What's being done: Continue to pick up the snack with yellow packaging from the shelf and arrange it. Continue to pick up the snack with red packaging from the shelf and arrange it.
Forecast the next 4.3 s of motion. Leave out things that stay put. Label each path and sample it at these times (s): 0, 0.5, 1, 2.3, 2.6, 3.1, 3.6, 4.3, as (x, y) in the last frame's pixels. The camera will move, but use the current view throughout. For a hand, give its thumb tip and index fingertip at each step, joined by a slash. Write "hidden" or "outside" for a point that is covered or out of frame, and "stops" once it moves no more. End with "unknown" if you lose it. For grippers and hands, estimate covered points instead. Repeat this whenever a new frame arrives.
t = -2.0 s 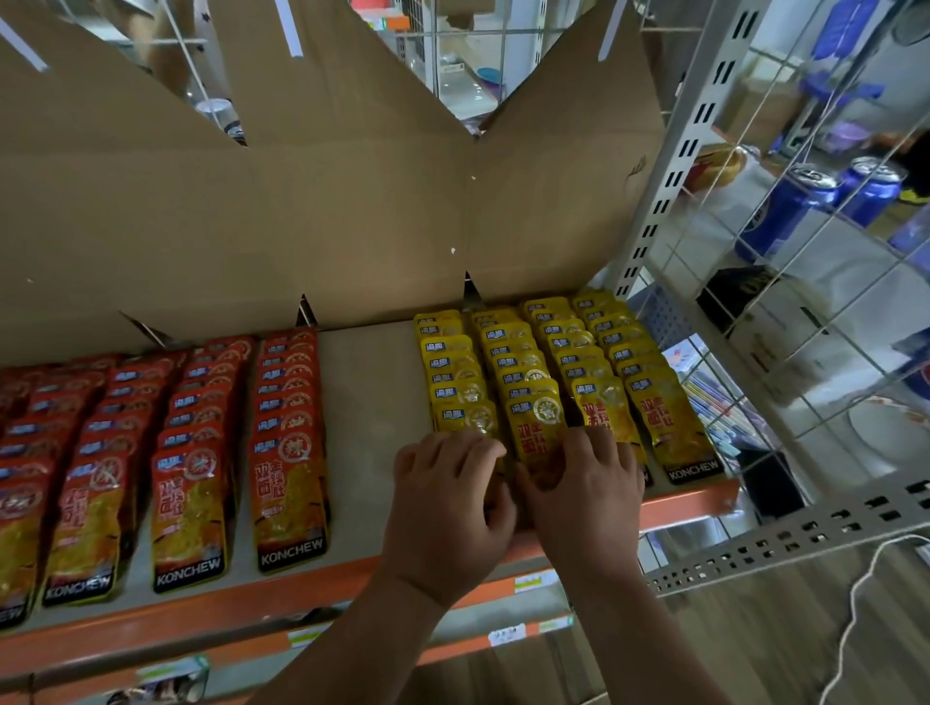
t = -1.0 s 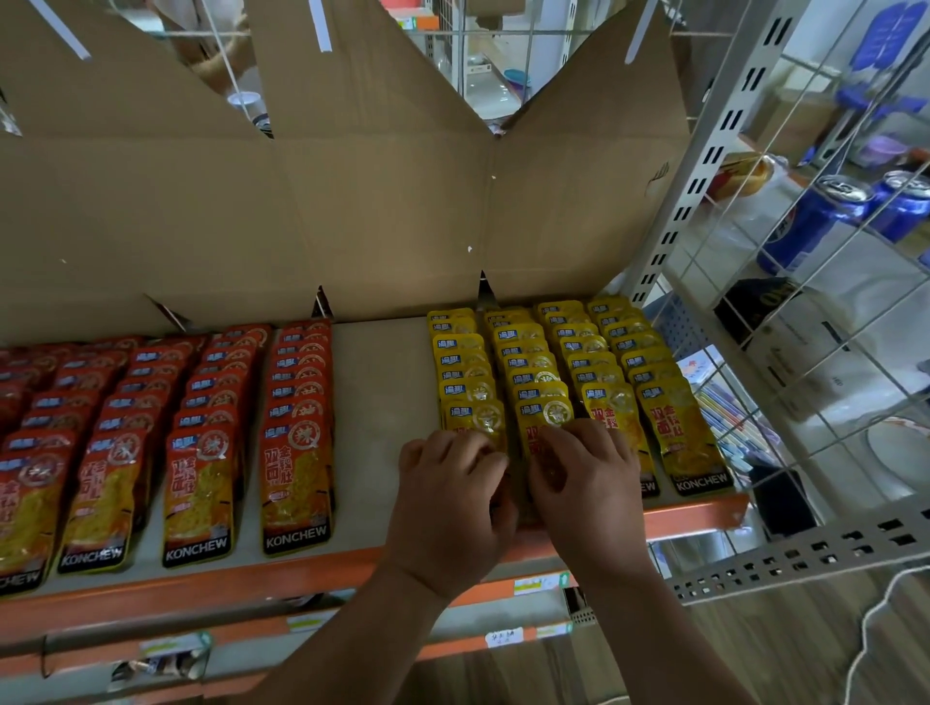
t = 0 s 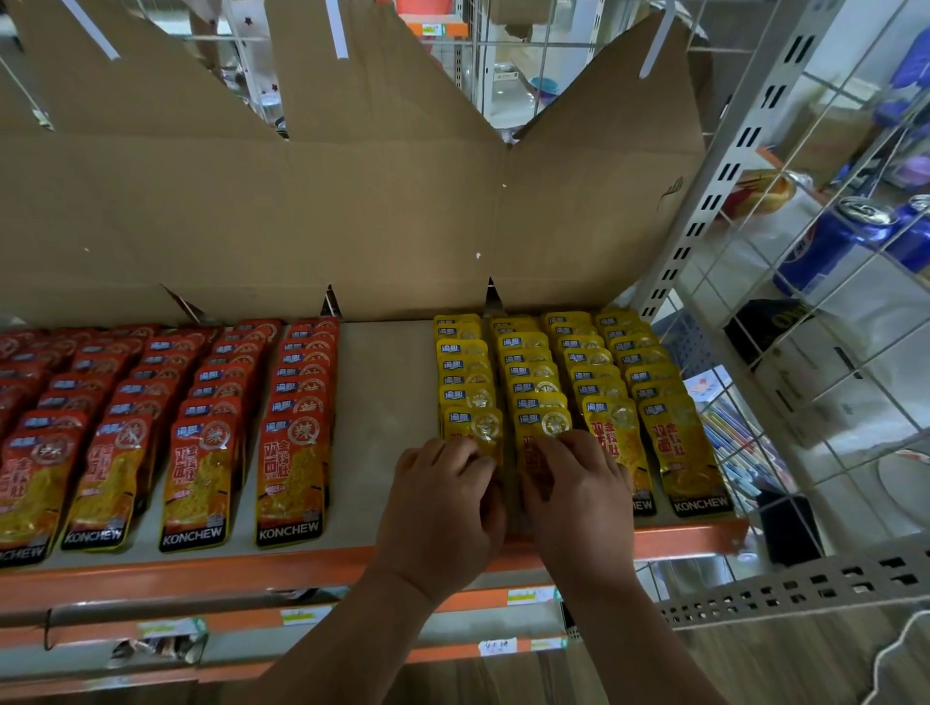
yellow snack packet: (545, 456) (548, 463) (552, 490) hidden hidden hidden hidden hidden
left hand: (494, 486)/(488, 477) (492, 494)/(491, 458) (376, 487)/(350, 427) outside outside outside outside outside
right hand: (530, 468)/(536, 445) (530, 469)/(537, 442) (402, 458)/(414, 408) outside outside outside outside outside

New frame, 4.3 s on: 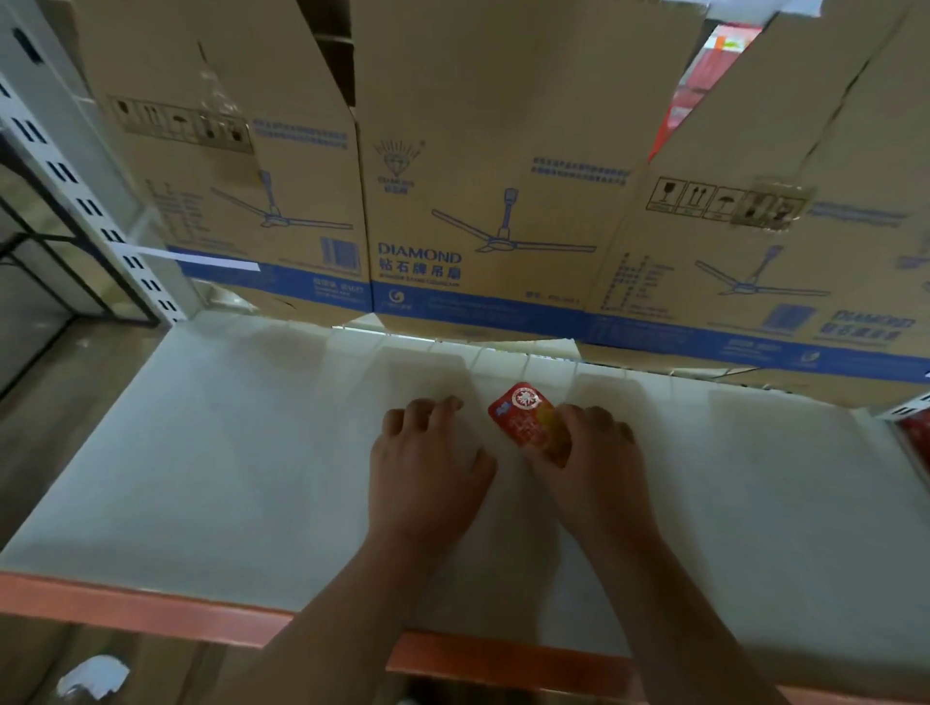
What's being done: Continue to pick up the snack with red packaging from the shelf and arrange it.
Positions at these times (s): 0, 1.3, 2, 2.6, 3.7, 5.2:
red snack packet: (533, 422) outside outside outside outside outside
left hand: (479, 454)/(452, 410) outside outside outside outside outside
right hand: (524, 444)/(553, 413) outside outside outside outside outside

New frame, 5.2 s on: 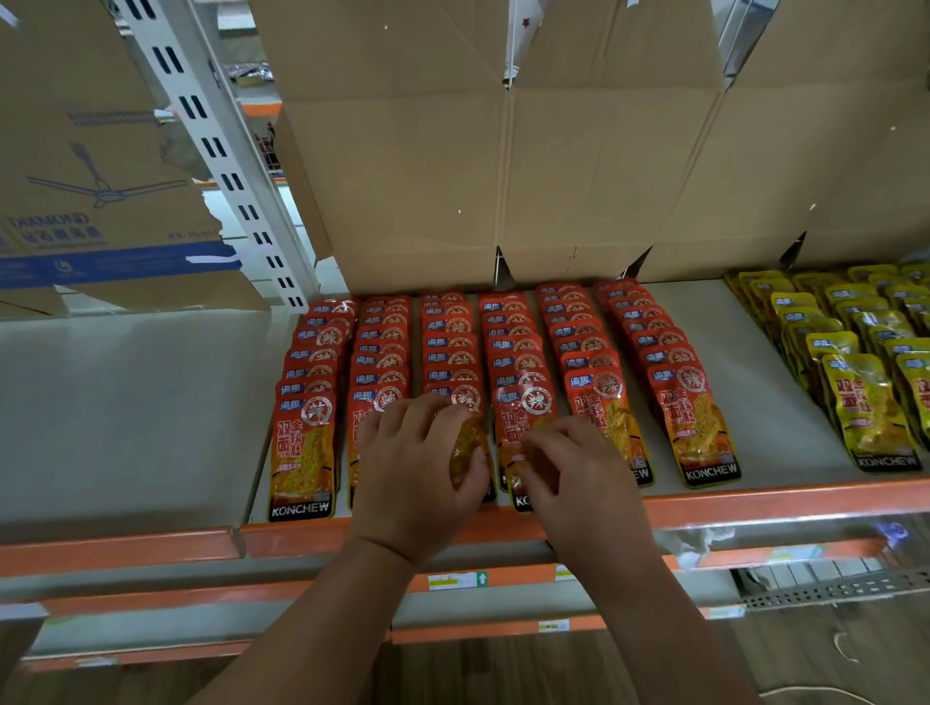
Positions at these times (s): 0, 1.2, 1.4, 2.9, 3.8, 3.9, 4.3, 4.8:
left hand: (475, 448)/(460, 415) (475, 449)/(458, 419) (473, 449)/(457, 420) (547, 461)/(531, 419) stops
right hand: (522, 470)/(527, 442) (513, 446)/(526, 401) (506, 443)/(520, 394) (511, 344)/(512, 338) (513, 326)/(512, 329) (516, 293)/(513, 299) (509, 296)/(492, 287) (488, 312)/(498, 303)

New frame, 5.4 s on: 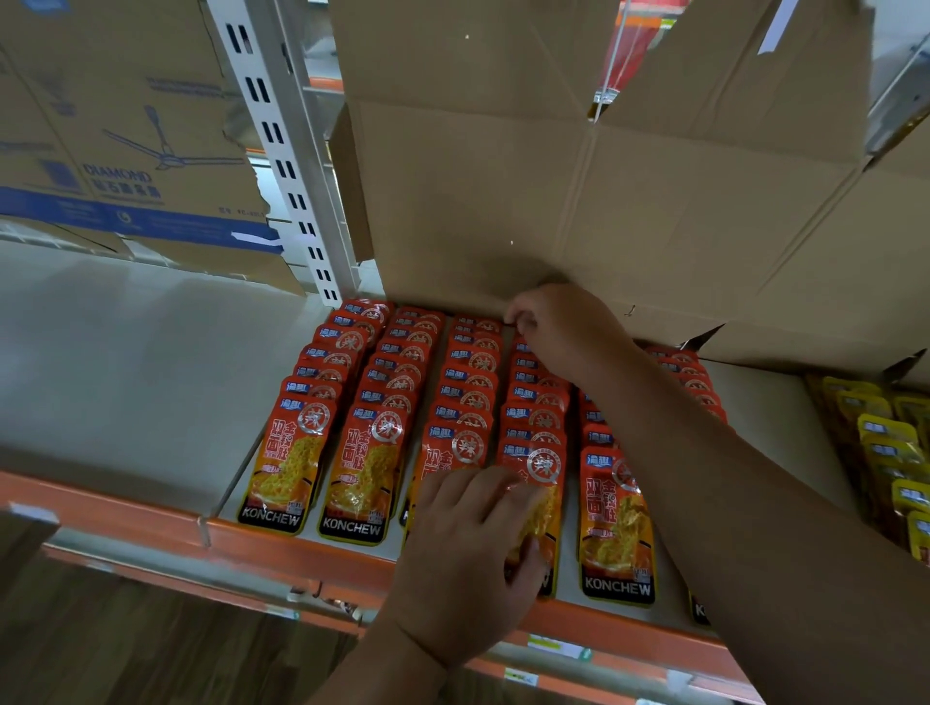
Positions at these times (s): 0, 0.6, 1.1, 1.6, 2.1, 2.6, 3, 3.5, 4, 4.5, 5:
left hand: (537, 541)/(538, 489) (476, 526)/(472, 500) (473, 524)/(472, 498) (473, 525)/(471, 497) (474, 527)/(472, 498) (360, 494)/(368, 448) (293, 511)/(306, 470) stops
right hand: (522, 315)/(504, 315) (474, 348)/(477, 350) (474, 344)/(481, 346) (477, 357)/(484, 354) (472, 337)/(472, 333) (398, 313)/(401, 319) (368, 304)/(363, 324) (369, 310)/(366, 318) (354, 319)/(359, 334) (330, 332)/(349, 342) (344, 334)/(351, 348)

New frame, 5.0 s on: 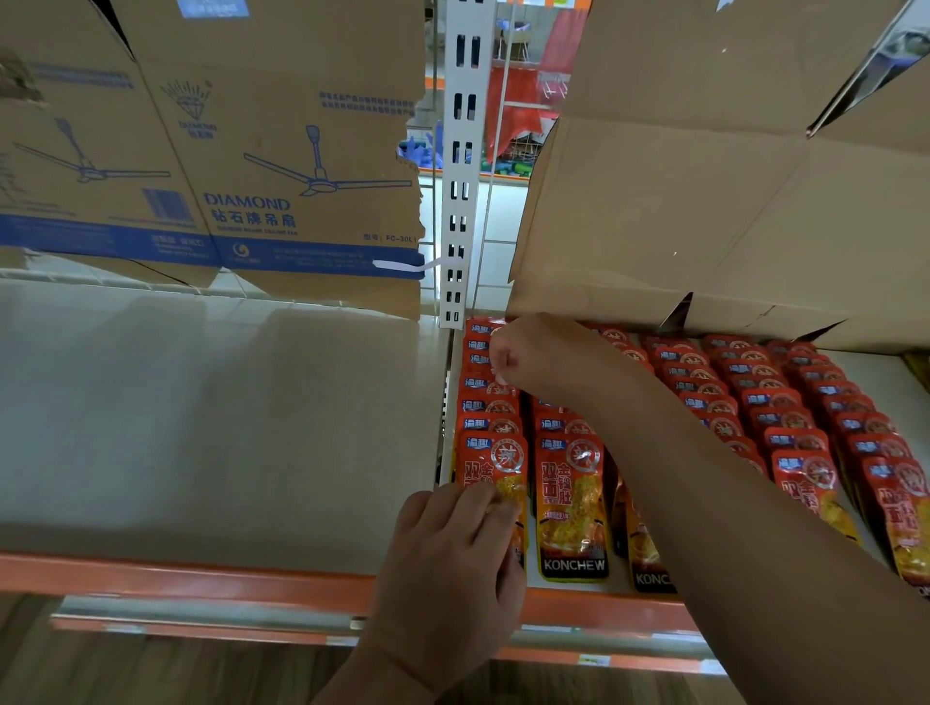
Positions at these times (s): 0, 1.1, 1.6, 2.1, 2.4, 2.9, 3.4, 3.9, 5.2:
left hand: (523, 558)/(512, 511) (491, 491)/(464, 423) (484, 480)/(466, 421) (481, 477)/(466, 427) (483, 484)/(465, 435) (502, 526)/(497, 492) (512, 530)/(501, 494) (536, 538)/(533, 494) (627, 566)/(620, 527)
right hand: (501, 359)/(506, 373) (495, 522)/(495, 475) (490, 523)/(488, 469) (493, 521)/(491, 465) (489, 512)/(482, 459) (508, 326)/(502, 329) (505, 328)/(490, 328) (599, 334)/(583, 334) (589, 323)/(581, 313)

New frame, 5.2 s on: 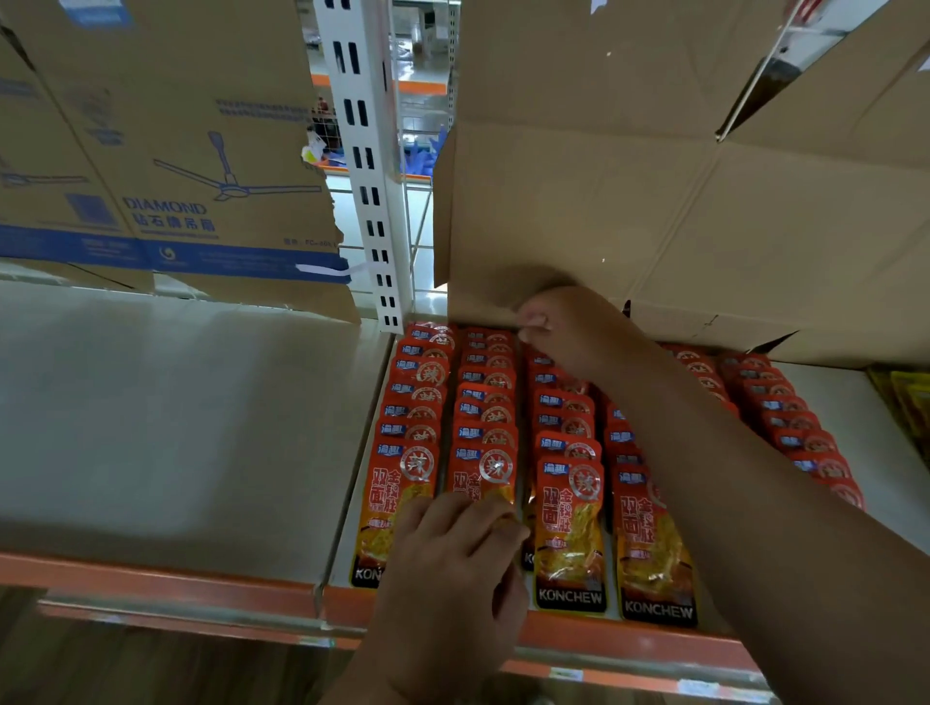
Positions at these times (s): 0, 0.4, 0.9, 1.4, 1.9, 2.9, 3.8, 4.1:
left hand: (525, 580)/(525, 540) (615, 583)/(611, 548) (604, 576)/(600, 545) (601, 576)/(598, 539) (603, 576)/(600, 541) (651, 586)/(652, 542) (610, 563)/(603, 537) (646, 582)/(640, 541)
right hand: (519, 330)/(515, 319) (562, 358)/(550, 350) (553, 355)/(540, 346) (555, 353)/(540, 347) (558, 369)/(552, 369) (606, 377)/(607, 384) (579, 383)/(576, 390) (642, 349)/(633, 357)

